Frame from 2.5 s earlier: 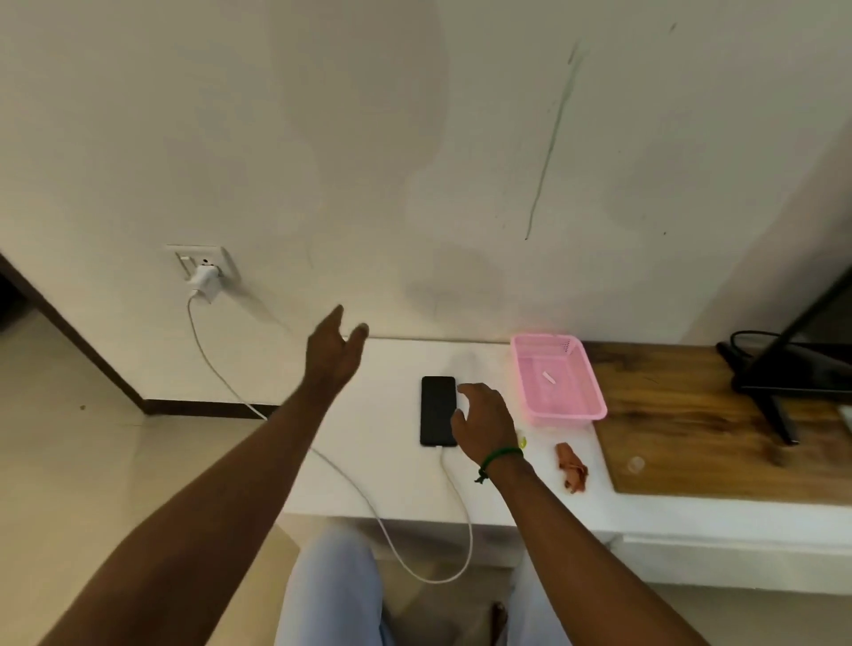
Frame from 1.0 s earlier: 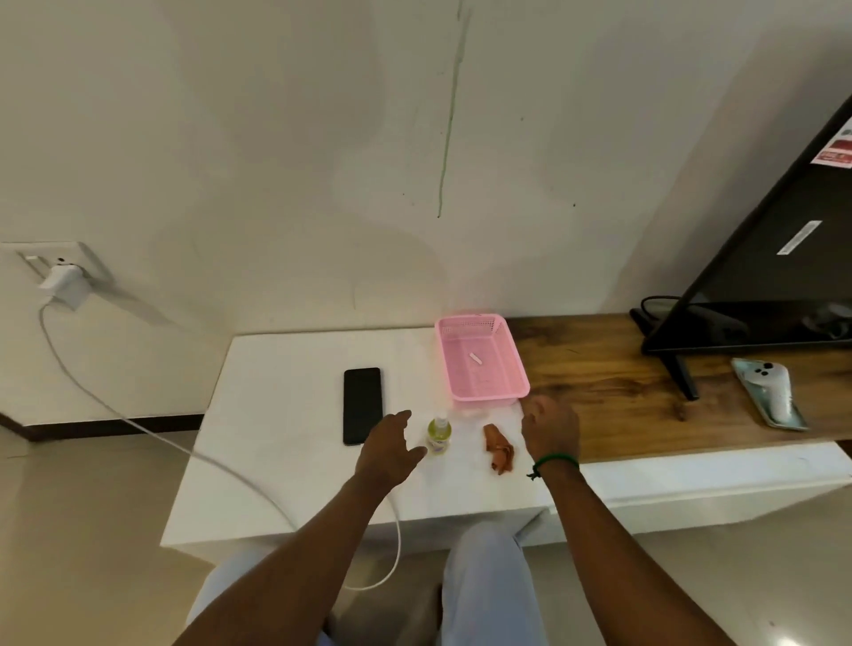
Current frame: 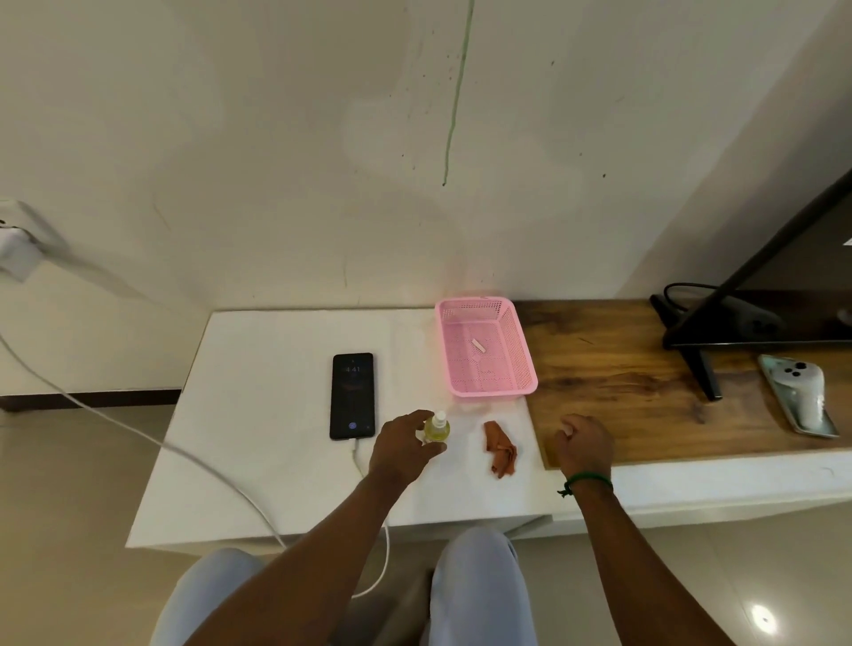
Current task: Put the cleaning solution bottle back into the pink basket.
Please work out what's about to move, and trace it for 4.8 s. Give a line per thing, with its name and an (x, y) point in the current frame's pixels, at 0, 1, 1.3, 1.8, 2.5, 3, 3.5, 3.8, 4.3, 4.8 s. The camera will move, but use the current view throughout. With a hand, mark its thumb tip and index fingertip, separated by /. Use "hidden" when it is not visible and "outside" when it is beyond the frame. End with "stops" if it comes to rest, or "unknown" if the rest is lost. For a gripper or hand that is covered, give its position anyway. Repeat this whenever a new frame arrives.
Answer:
small bottle of yellow cleaning solution: (437, 429) (432, 430) (428, 430) (427, 430) (428, 429) (433, 417) (463, 314) (452, 318) (454, 319) (456, 324)
small clear bottle cap: (532, 430) (443, 415) (440, 421) hidden hidden (447, 400) (474, 300) (469, 302) (461, 307) (459, 308)
left hand: (446, 445)/(434, 417) (445, 433)/(437, 422) (445, 434)/(437, 423) (445, 433)/(437, 426) (446, 431)/(437, 425) (460, 446)/(434, 406) (445, 477)/(431, 443) (442, 482)/(430, 444) (447, 480)/(432, 445) (447, 475)/(430, 443)
right hand: (564, 430)/(561, 434) (435, 416)/(441, 403) (432, 421)/(440, 408) (433, 427)/(443, 412) (433, 430)/(443, 415) (436, 404)/(446, 383) (477, 308)/(475, 303) (463, 313)/(461, 308) (457, 315)/(464, 300) (512, 360)/(514, 355)

